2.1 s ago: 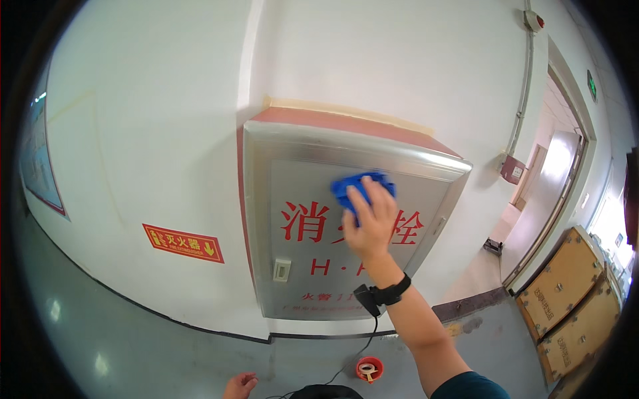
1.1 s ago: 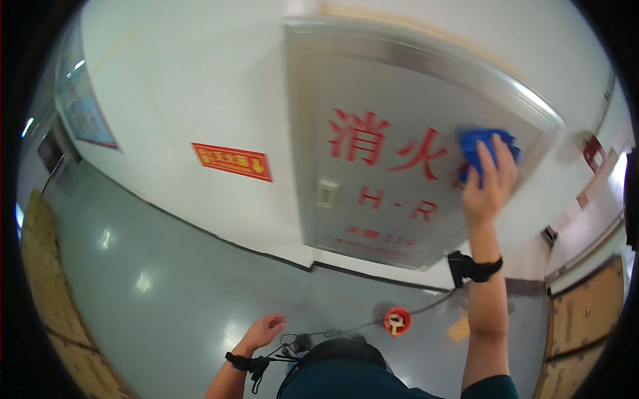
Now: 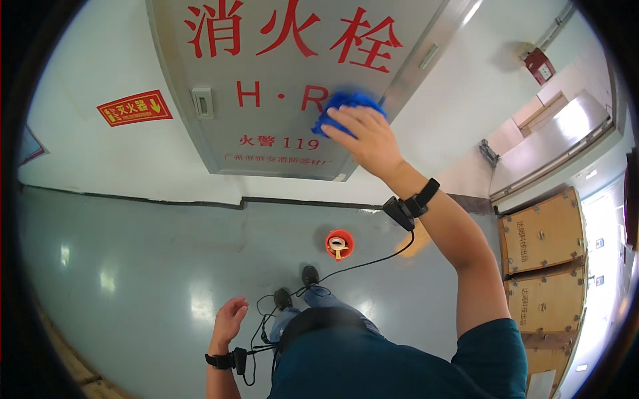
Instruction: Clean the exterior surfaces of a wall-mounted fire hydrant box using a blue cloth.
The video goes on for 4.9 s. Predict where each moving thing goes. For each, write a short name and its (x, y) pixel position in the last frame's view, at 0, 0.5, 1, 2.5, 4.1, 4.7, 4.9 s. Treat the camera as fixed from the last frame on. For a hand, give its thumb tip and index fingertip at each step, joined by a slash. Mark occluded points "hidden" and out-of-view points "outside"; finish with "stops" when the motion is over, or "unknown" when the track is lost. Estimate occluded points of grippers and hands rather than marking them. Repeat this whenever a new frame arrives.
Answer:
blue cleaning cloth: (348, 110) (459, 55) (407, 86) outside outside (389, 36) (383, 51)
left hand: (245, 307)/(244, 298) (250, 298)/(247, 290) (265, 281)/(255, 274) (265, 291)/(252, 283) (254, 290)/(245, 283) (252, 298)/(241, 291) (253, 304)/(241, 295)
right hand: (346, 142)/(330, 132) (454, 58)/(470, 45) (407, 87)/(412, 72) outside (415, 15)/outside (387, 51)/(388, 36) (380, 66)/(380, 50)

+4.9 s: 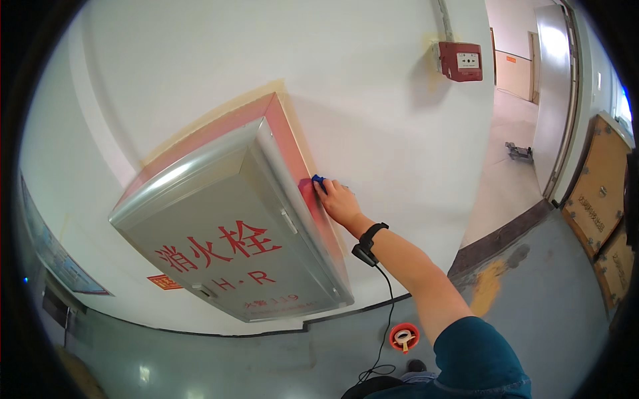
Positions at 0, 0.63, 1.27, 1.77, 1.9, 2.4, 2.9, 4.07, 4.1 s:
blue cleaning cloth: (318, 182) (327, 211) (343, 241) (353, 260) (359, 261) (329, 198) (321, 198) (321, 112) (312, 106)
right hand: (324, 197)/(316, 183) (334, 224)/(326, 210) (346, 253)/(339, 241) (357, 268)/(350, 258) (363, 269)/(354, 260) (335, 210)/(325, 197) (328, 210)/(318, 195) (323, 117)/(310, 92) (317, 110)/(301, 85)

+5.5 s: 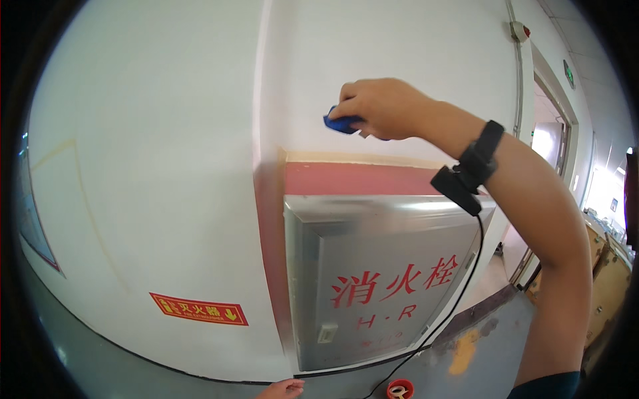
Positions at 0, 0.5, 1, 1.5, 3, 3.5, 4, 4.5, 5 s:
blue cleaning cloth: (341, 123) (286, 157) (291, 156) (326, 156) (419, 140) (433, 141) (404, 162) (444, 154) (431, 109)
left hand: (303, 391)/(302, 385) (290, 390)/(291, 385) (291, 386)/(291, 381) (286, 385)/(288, 380) (282, 394)/(281, 386) (308, 393)/(303, 386) (334, 397)/(323, 391) (334, 396)/(325, 391) (303, 394)/(299, 389)
right hand: (358, 126)/(340, 118) (302, 160)/(295, 157) (309, 160)/(305, 156) (335, 161)/(341, 156) (437, 145)/(424, 143) (446, 147)/(433, 144) (415, 164)/(408, 165) (452, 156)/(440, 153) (426, 109)/(413, 90)

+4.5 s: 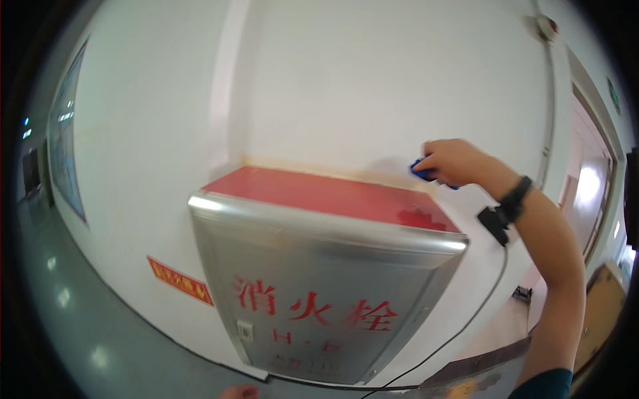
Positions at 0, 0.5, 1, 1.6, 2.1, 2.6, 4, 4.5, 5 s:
blue cleaning cloth: (426, 172) (335, 104) (241, 135) (256, 155) (182, 157) (209, 358) (210, 339) (216, 348) (196, 317)
left hand: (259, 397)/(257, 390) (234, 384)/(237, 379) (193, 358)/(201, 357) (183, 355)/(190, 352) (185, 354)/(192, 352) (179, 364)/(186, 362) (167, 342)/(174, 342) (170, 345)/(177, 344) (159, 339)/(166, 338)
right hand: (437, 175)/(421, 169) (323, 105)/(320, 85) (230, 129)/(241, 119) (253, 150)/(256, 150) (179, 155)/(186, 138) (209, 356)/(211, 344) (214, 337)/(223, 332) (219, 344)/(227, 340) (198, 319)/(206, 313)

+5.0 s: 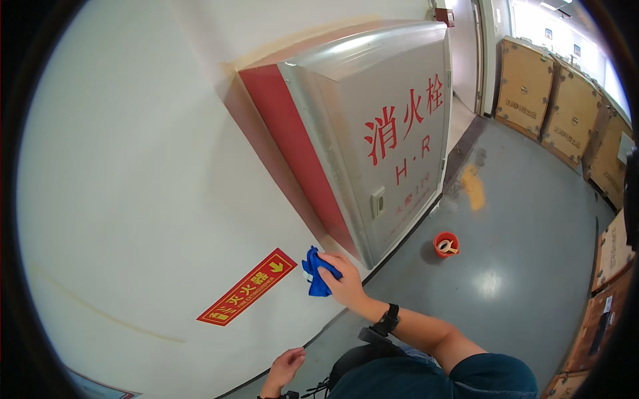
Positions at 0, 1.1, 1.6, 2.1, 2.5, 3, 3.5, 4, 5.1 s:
blue cleaning cloth: (319, 271) (310, 234) (373, 293) (393, 283) (361, 283) (265, 166) (232, 110) (229, 104) (382, 297)
left hand: (304, 357)/(303, 349) (309, 355)/(309, 347) (308, 355)/(308, 348) (324, 339)/(324, 331) (315, 350)/(313, 343) (302, 358)/(303, 351) (297, 360)/(297, 354) (298, 363)/(297, 356) (379, 305)/(367, 288)
right hand: (322, 270)/(320, 254) (312, 238)/(306, 223) (373, 294)/(367, 285) (394, 282)/(391, 272) (363, 282)/(357, 271) (272, 177)/(270, 153) (243, 110)/(242, 90) (239, 103)/(236, 85) (382, 289)/(371, 281)

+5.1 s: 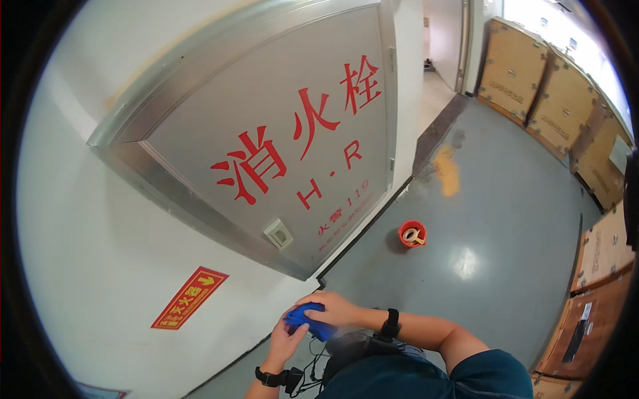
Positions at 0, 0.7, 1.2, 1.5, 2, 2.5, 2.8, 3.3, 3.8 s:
blue cleaning cloth: (310, 320) (309, 355) (361, 313) (410, 247) (422, 173) (372, 95) (333, 29) (324, 72) (340, 133)
left hand: (307, 327)/(297, 307) (308, 357)/(306, 351) (325, 341)/(327, 336) (358, 316)/(356, 313) (381, 300)/(375, 305) (383, 284)/(376, 287) (394, 283)/(382, 286) (399, 292)/(386, 297) (399, 301)/(387, 307)
right hand: (307, 314)/(297, 304) (317, 365)/(302, 352) (367, 318)/(357, 305) (413, 254)/(409, 242) (423, 176)/(422, 161) (375, 98)/(369, 87) (335, 37)/(331, 24) (330, 82)/(323, 72) (347, 139)/(338, 133)

